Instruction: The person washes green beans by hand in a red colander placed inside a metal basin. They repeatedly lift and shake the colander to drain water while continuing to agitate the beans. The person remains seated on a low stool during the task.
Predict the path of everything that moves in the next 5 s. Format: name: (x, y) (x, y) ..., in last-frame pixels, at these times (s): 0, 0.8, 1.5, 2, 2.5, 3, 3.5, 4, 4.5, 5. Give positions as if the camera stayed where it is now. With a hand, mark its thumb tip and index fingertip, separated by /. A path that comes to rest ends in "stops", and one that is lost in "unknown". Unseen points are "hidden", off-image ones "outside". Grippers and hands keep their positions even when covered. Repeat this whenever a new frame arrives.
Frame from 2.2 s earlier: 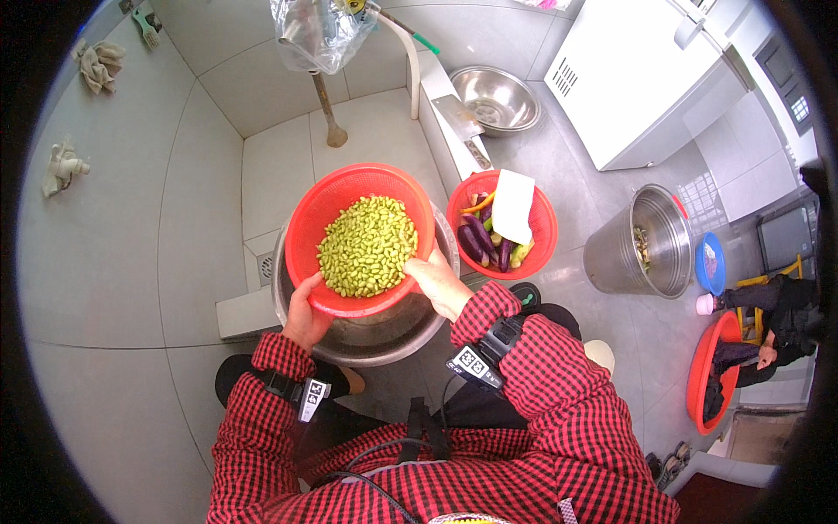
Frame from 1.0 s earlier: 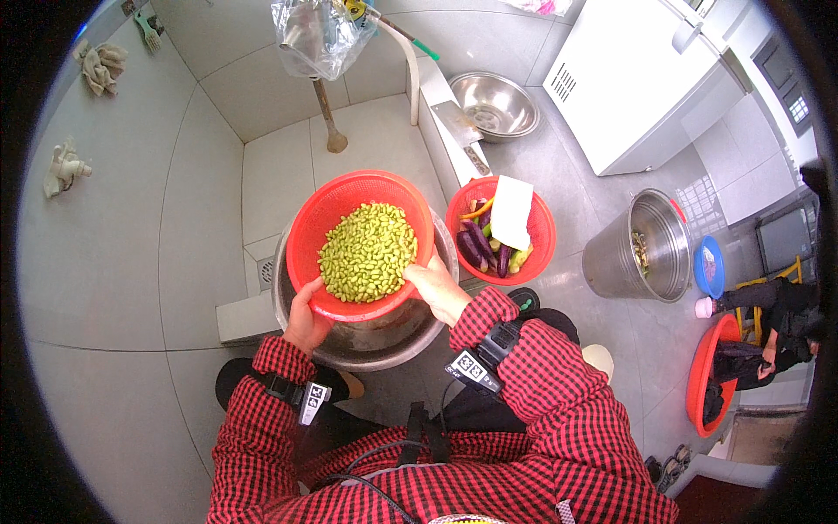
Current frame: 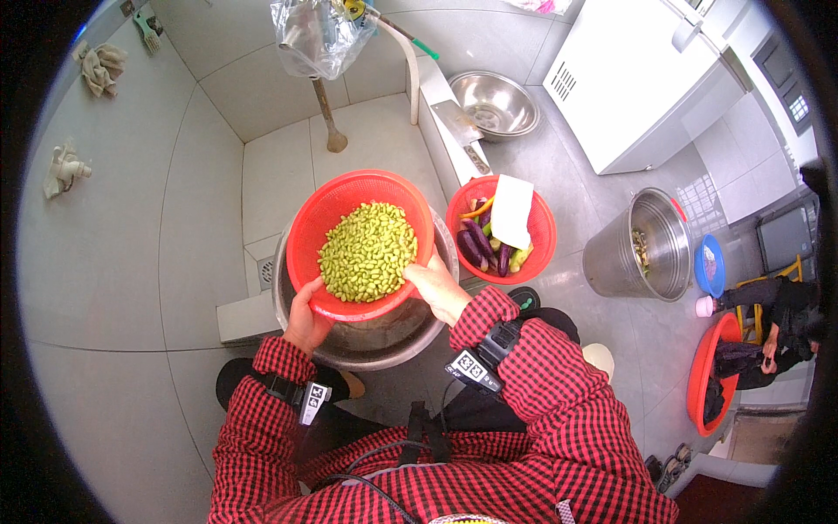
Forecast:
red colander of green beans: (360, 245) (360, 245) (354, 238) (352, 236) (320, 236) (317, 234) (330, 237) (336, 246) stops
steel cleaver: (462, 131) (462, 131) (462, 131) (462, 131) (462, 131) (462, 131) (462, 131) (480, 142) (483, 143) (462, 132)
left hand: (319, 276)/(333, 262) (321, 277)/(334, 262) (316, 275)/(328, 256) (314, 270)/(331, 251) (289, 280)/(305, 257) (294, 278)/(311, 257) (303, 277)/(319, 256) (302, 289)/(314, 270) unknown
right hand: (404, 271)/(404, 230) (403, 272)/(406, 228) (450, 242)/(447, 226) (470, 269)/(465, 253) (476, 274)/(475, 257) (478, 277)/(482, 257) (470, 187)/(475, 176) (488, 174)/(499, 169) (497, 175)/(507, 168) (467, 149)/(483, 152)

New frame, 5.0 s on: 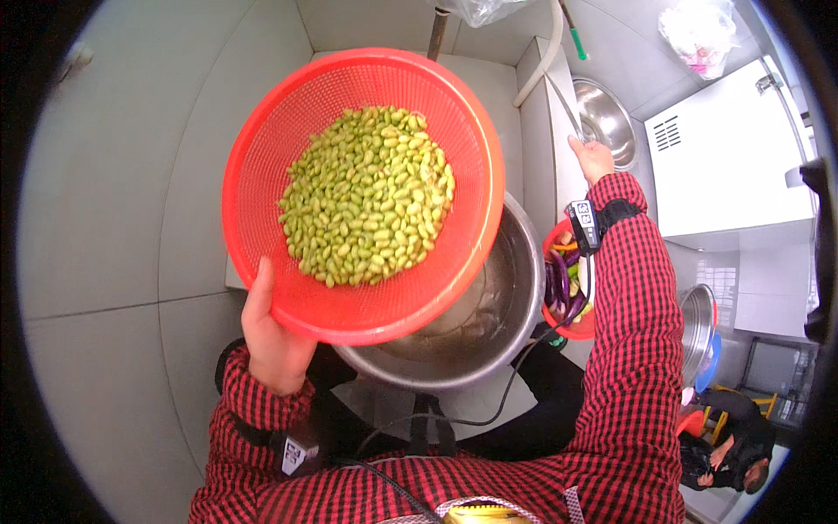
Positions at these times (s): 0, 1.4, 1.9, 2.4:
red colander of green beans: (363, 195) (336, 164) (344, 167) (351, 174)
steel cleaver: (571, 118) (431, 270) (434, 300) (434, 300)
left hand: (261, 258)/(293, 225) (263, 234)/(295, 204) (266, 236)/(300, 199) (267, 243)/(306, 207)
right hand: (568, 141)/(579, 154) (442, 295)/(445, 274) (608, 305)/(630, 311) (565, 303)/(572, 294)

